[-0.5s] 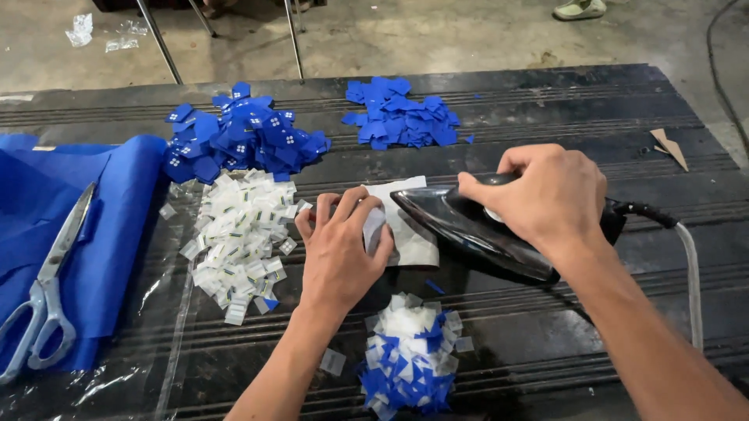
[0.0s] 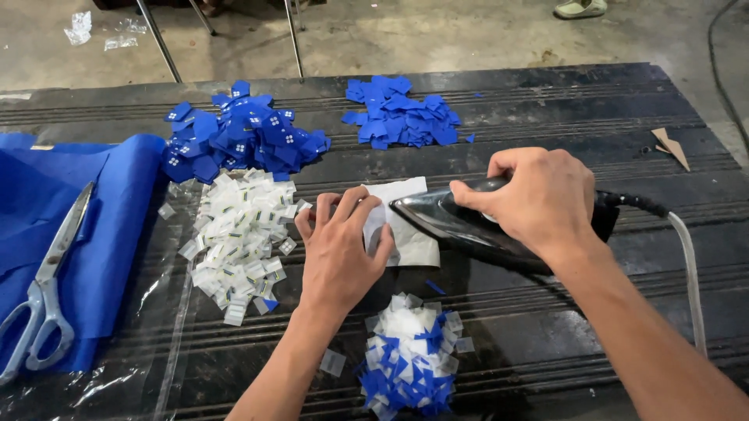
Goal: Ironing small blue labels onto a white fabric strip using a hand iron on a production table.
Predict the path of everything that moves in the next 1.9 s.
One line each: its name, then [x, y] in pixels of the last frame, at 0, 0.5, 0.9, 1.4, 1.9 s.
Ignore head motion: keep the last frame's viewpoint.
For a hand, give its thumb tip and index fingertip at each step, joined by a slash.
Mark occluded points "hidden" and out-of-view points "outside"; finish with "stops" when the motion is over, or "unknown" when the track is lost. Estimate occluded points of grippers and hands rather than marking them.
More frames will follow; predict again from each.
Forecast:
black electric iron: [501, 226] [502, 226] [505, 224] [500, 222] [510, 175]
right hand: [460, 192]/[500, 207] [458, 193]/[500, 204] [462, 188]/[500, 201] [456, 187]/[496, 199] [499, 107]/[520, 153]

